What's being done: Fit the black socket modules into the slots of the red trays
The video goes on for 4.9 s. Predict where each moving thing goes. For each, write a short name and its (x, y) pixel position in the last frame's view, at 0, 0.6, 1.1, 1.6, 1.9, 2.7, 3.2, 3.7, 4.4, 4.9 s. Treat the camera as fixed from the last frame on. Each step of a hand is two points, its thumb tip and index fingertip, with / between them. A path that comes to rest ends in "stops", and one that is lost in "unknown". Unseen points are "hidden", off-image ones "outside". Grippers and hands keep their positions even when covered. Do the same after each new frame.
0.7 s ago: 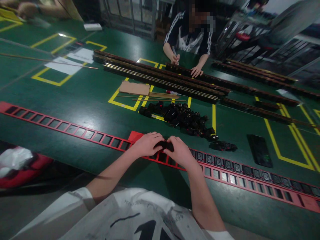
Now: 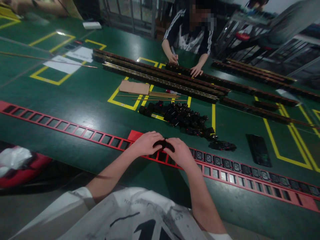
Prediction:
black socket module: hidden hidden hidden hidden (177, 125) (173, 133) (162, 142) (163, 140) (158, 141) (160, 142)
left hand: (161, 146)/(165, 142) (163, 149)/(165, 141) (163, 149)/(165, 142) (163, 149)/(165, 141) (163, 149)/(165, 141) (165, 148)/(168, 132) (163, 146)/(166, 138) (162, 146)/(165, 137) (157, 147)/(160, 136) (156, 145)/(162, 135)
right hand: (165, 149)/(165, 141) (199, 143)/(200, 138) (189, 137)/(190, 128) (182, 131)/(183, 125) (174, 129)/(175, 119) (170, 131)/(173, 129) (164, 140)/(165, 140) (164, 144)/(162, 134) (163, 145)/(161, 139) (163, 146)/(160, 139)

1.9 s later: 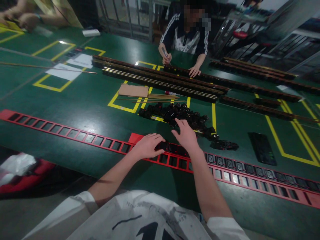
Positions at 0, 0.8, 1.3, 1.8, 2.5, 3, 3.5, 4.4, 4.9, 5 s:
black socket module: (177, 125) (173, 133) (162, 143) (163, 142) (158, 143) (160, 143) (158, 144) (156, 144) stops
left hand: (163, 151)/(165, 143) (165, 150)/(168, 133) (163, 148)/(166, 139) (162, 147)/(165, 138) (157, 148)/(160, 137) (156, 146)/(162, 136) (154, 141)/(161, 141) (153, 148)/(158, 142) stops
right hand: (173, 130)/(174, 119) (170, 132)/(172, 130) (164, 141)/(165, 141) (164, 145)/(162, 135) (164, 146)/(161, 140) (163, 147)/(160, 140) (161, 148)/(159, 141) (159, 149)/(157, 141) stops

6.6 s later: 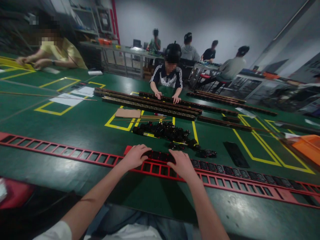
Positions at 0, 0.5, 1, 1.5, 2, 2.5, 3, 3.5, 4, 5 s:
long red slotted tray with black modules: (212, 169) (214, 167) (191, 162) (177, 159) (166, 156) (152, 151) (150, 151) (157, 155) (148, 153) (143, 149)
black socket module: (155, 155) (155, 155) (117, 150) (29, 139) stops
black socket module: (148, 154) (96, 146) (21, 136) stops
left hand: (147, 156)/(152, 149) (146, 155)/(147, 146) (138, 152)/(141, 146) (117, 149)/(120, 143) (147, 153)/(150, 147) (132, 150)/(134, 144) (138, 151)/(137, 144) (147, 156)/(146, 148) (138, 153)/(137, 146) (131, 154)/(131, 144)
right hand: (169, 161)/(169, 150) (173, 163)/(174, 153) (152, 157)/(153, 146) (175, 163)/(175, 154) (148, 156)/(150, 151) (181, 161)/(182, 153) (168, 158)/(169, 151) (159, 159)/(161, 149) (164, 159)/(166, 151) (162, 157)/(166, 150)

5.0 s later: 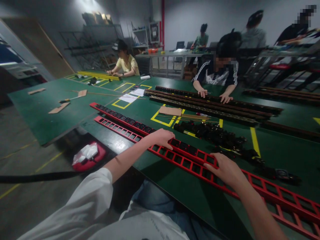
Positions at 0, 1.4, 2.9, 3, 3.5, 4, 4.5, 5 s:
long red slotted tray with black modules: (182, 148) (215, 163) (240, 176) (240, 175) (242, 177) (291, 203) outside outside
left hand: (173, 149)/(173, 139) (217, 170)/(212, 159) (211, 170)/(209, 160) (209, 169)/(208, 158) (163, 145)/(165, 139) (169, 148)/(169, 142) (190, 160)/(187, 151) (191, 161)/(187, 151)
right hand: (205, 161)/(209, 155) (247, 182)/(248, 171) (229, 178)/(225, 165) (225, 177)/(223, 165) (236, 180)/(233, 169) (262, 195)/(256, 180) (261, 194)/(254, 179) (253, 192)/(254, 177)

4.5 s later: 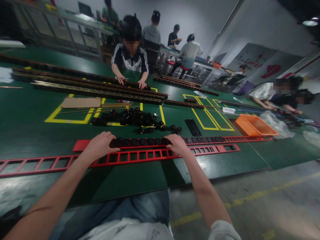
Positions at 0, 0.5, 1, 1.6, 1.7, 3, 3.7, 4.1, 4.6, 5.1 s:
long red slotted tray with black modules: (195, 141) (198, 141) (205, 145) (206, 138) (207, 140) (172, 147) stops
black socket module: hidden hidden hidden hidden hidden (111, 145) (122, 144) stops
left hand: (120, 149)/(116, 141) (121, 148)/(116, 141) (133, 150)/(128, 143) (148, 149)/(146, 142) (145, 150)/(144, 142) (115, 146)/(116, 139) (104, 127)/(105, 121) (107, 131)/(108, 123) (104, 132)/(108, 121) (111, 133)/(107, 124)
right hand: (168, 146)/(164, 138) (165, 146)/(164, 137) (175, 150)/(175, 142) (188, 146)/(186, 138) (187, 146)/(185, 138) (134, 149)/(132, 142) (132, 148)/(131, 141) stops

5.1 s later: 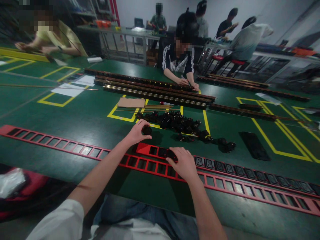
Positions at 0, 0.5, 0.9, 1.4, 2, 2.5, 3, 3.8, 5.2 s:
black socket module: (146, 130) (145, 133) (145, 133) (148, 148) (149, 145) (150, 145) (152, 152) stops
left hand: (151, 137)/(148, 127) (151, 138)/(151, 129) (148, 135)/(152, 130) (155, 151)/(153, 144) (151, 149)/(152, 140) (150, 149)/(153, 139) (150, 156)/(156, 149) (153, 155)/(157, 148) (154, 156)/(157, 148)

